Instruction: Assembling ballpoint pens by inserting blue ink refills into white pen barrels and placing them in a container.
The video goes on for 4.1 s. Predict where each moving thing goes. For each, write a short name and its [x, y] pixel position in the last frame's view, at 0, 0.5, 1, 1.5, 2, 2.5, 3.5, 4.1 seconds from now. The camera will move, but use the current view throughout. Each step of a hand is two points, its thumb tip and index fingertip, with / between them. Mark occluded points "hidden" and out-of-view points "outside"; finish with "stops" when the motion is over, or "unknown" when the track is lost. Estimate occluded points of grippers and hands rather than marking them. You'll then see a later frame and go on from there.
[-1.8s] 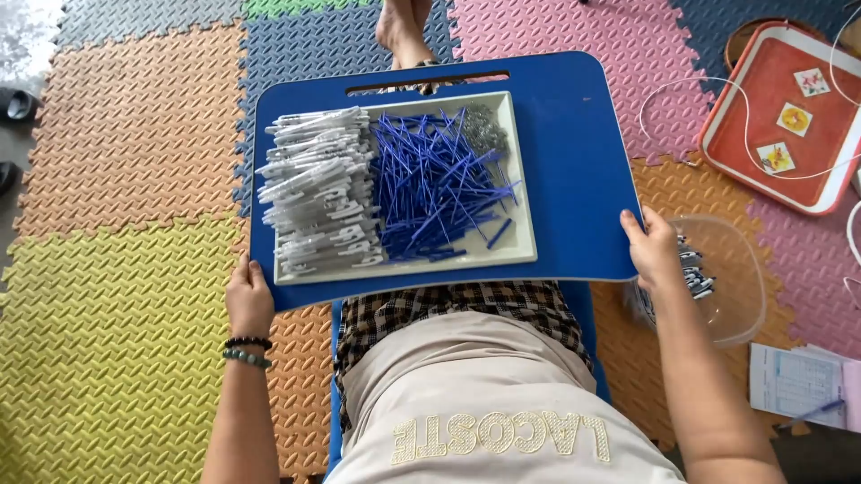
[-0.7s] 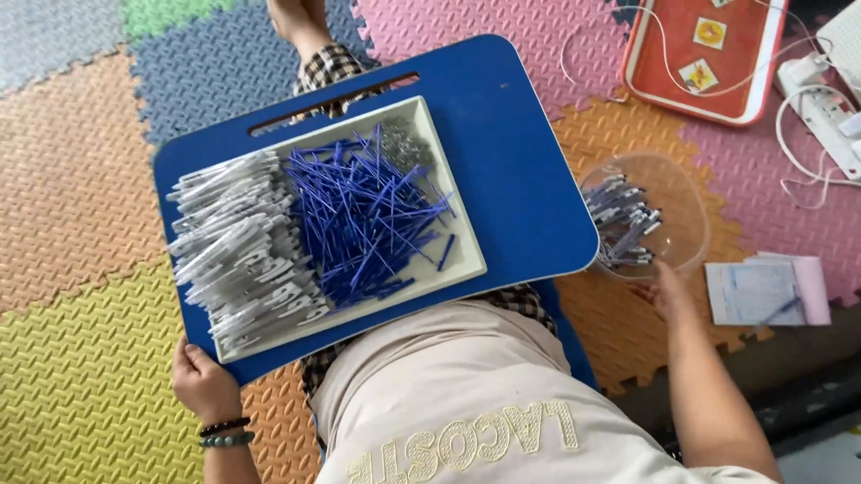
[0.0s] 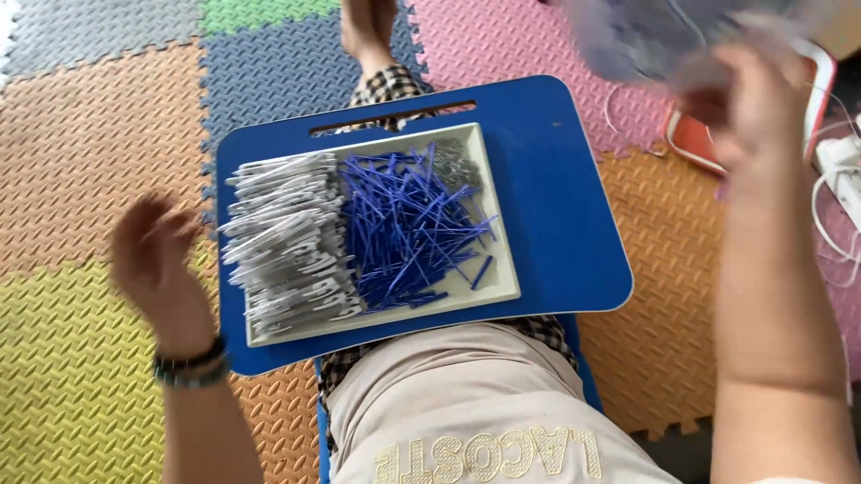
clear plastic container of pens: [693, 34] [22, 183] [180, 345] [188, 343] [169, 338] stops
left hand: [179, 227]/[145, 201] [74, 293]/[70, 246] [246, 349]/[249, 348] [153, 366]/[130, 378] [178, 281]/[205, 266] [195, 275]/[216, 265] [278, 218]/[275, 204] [395, 275]/[396, 248]
right hand: [728, 53]/[731, 37] [171, 214]/[173, 125] [567, 194]/[595, 154] [566, 184]/[592, 168] [571, 184]/[603, 161] [440, 152]/[443, 142] [477, 157]/[477, 161] [432, 242]/[433, 234]

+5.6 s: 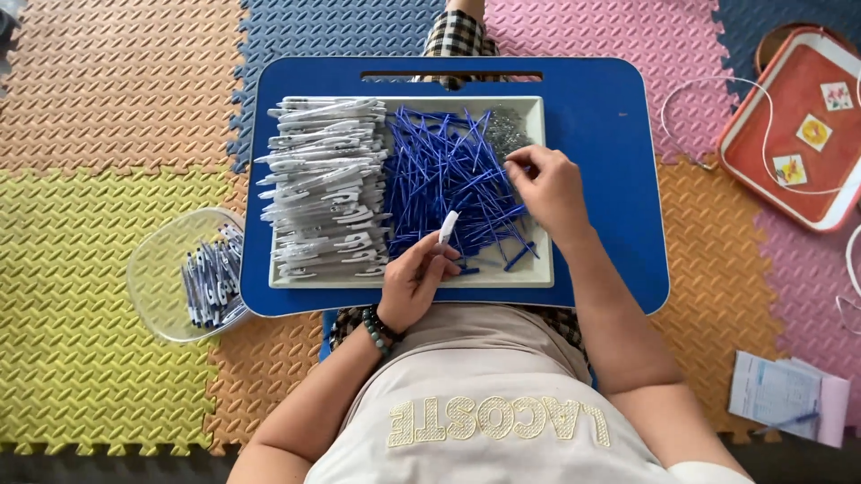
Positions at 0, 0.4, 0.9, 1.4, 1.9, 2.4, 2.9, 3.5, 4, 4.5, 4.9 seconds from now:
blue ink refill: hidden hidden [536, 194] [552, 178] [550, 175] [544, 181] [550, 190] [512, 160] [484, 185] hidden hidden
left hand: [437, 258]/[442, 228] [431, 252]/[434, 223] [433, 251]/[427, 217] [445, 254]/[445, 223] [449, 256]/[451, 228] [445, 251]/[448, 221] [442, 255]/[445, 232] [446, 260]/[448, 232] [449, 262]/[453, 233] [437, 253]/[431, 215] [440, 260]/[427, 217]
right hand: [506, 165]/[507, 163] [499, 173]/[492, 154] [529, 198]/[521, 170] [536, 194]/[538, 182] [535, 192]/[538, 180] [538, 191]/[529, 185] [541, 196]/[543, 184] [505, 170]/[545, 121] [487, 184]/[507, 141] [522, 260]/[517, 260] [516, 265]/[510, 259]

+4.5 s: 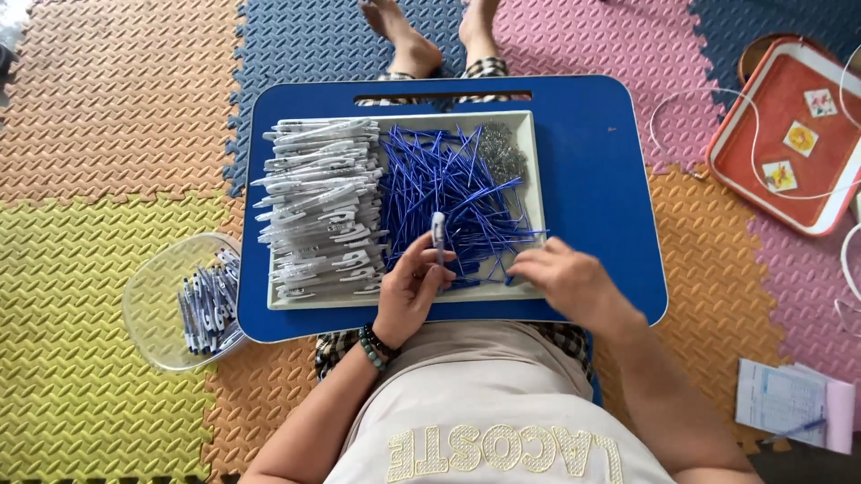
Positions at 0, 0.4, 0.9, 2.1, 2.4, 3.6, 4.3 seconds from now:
blue pen push button: [511, 278] [507, 270] [489, 212] [464, 193] [462, 200] [465, 210] [461, 217]
left hand: [436, 267]/[430, 229] [439, 274]/[426, 231] [444, 275]/[443, 240] [442, 271]/[441, 239] [441, 270]/[440, 236] [439, 272]/[442, 241] [440, 273]/[442, 244]
right hand: [520, 273]/[515, 273] [514, 278]/[508, 272] [487, 217]/[485, 210] [457, 200]/[465, 176] [456, 197]/[462, 179] [468, 199]/[466, 201] [460, 211]/[464, 215]

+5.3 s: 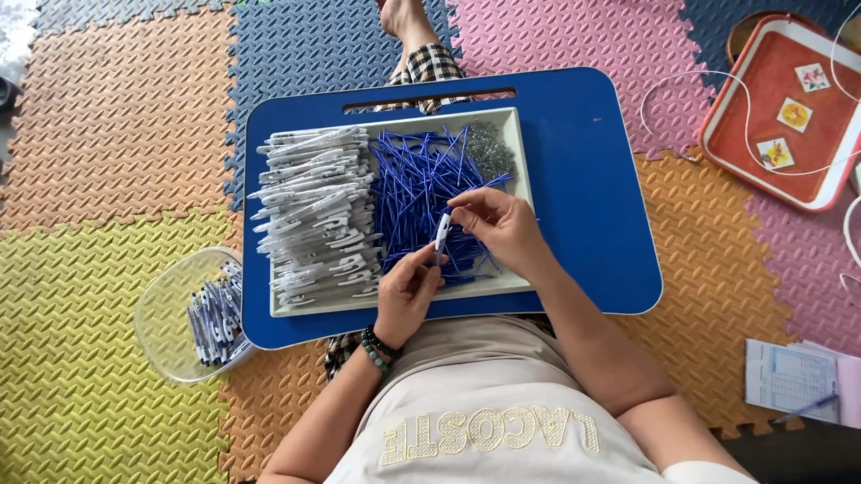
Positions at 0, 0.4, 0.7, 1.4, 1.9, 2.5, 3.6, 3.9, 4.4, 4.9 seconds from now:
white pen barrel: [441, 238] [440, 237] [440, 238] [429, 246] [433, 241] [450, 252] [430, 207] [443, 219] [452, 238] [376, 221]
blue pen push button: [448, 211] [447, 211] [447, 213] [426, 220] [422, 200] [457, 212] [430, 166] [449, 184] [459, 205] [449, 215]
left hand: [434, 269]/[434, 241] [433, 267]/[434, 240] [433, 268]/[434, 242] [433, 271]/[426, 240] [439, 266]/[436, 235] [442, 278]/[447, 252] [419, 212]/[443, 200] [432, 224]/[456, 212] [443, 249]/[468, 229] [374, 239]/[395, 215]
right hand: [454, 211]/[451, 205] [454, 220]/[449, 205] [454, 225]/[447, 207] [490, 259]/[488, 257] [490, 259]/[492, 256] [476, 217]/[455, 207] [494, 207]/[470, 182] [484, 185]/[450, 178] [484, 197]/[455, 210] [519, 211]/[498, 172]

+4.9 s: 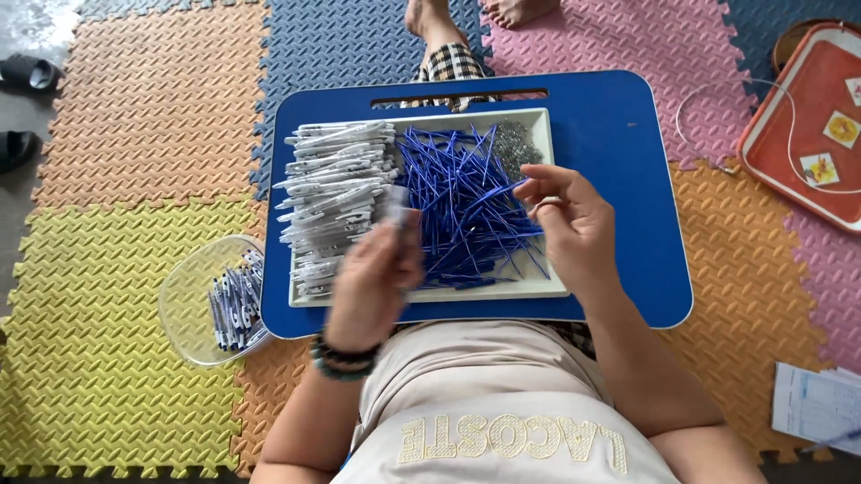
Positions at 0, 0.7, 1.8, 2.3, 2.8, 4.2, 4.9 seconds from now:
white pen barrel: [397, 215] [447, 249] hidden hidden hidden hidden hidden
blue pen push button: [470, 213] [457, 224] hidden hidden hidden hidden hidden
white pen barrel: hidden hidden hidden [338, 252] [361, 260] [460, 235] [472, 236]
left hand: [394, 233]/[416, 210] [435, 265]/[456, 247] [201, 286]/[146, 267] [361, 263]/[361, 249] [364, 260]/[357, 249] [459, 259]/[456, 228] [464, 260]/[465, 231]
right hand: [542, 212]/[523, 171] [485, 229]/[446, 209] [491, 225]/[479, 211] [545, 185]/[547, 183] [528, 207]/[532, 200] [528, 195]/[523, 184] [479, 216]/[483, 207]

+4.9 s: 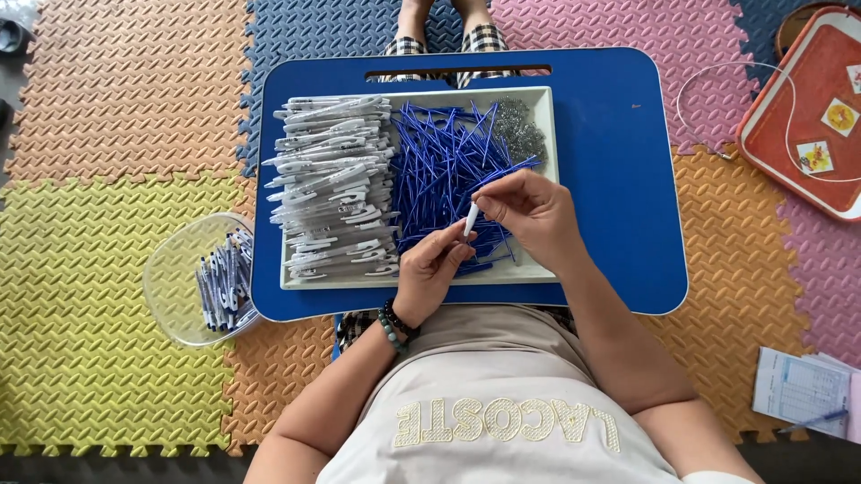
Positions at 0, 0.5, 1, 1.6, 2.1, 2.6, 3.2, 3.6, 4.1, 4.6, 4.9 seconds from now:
white pen barrel: [471, 222] [458, 214] [466, 218] [474, 223] [454, 220] [452, 216] [452, 216] [464, 218] [459, 218] [464, 222] [467, 222]
blue ink refill: hidden [503, 227] [525, 147] [498, 163] hidden hidden hidden hidden hidden hidden hidden
blue pen push button: hidden hidden hidden hidden hidden hidden [509, 197] [505, 181] [485, 201] [492, 170] [484, 174]
right hand: [480, 202]/[484, 192] [496, 218]/[497, 212] [527, 149]/[560, 103] [502, 159]/[516, 121] [496, 185]/[493, 184] [494, 209]/[503, 207] [505, 205]/[501, 199] [505, 192]/[517, 176] [486, 212]/[479, 191] [492, 181]/[496, 145] [485, 185]/[486, 155]

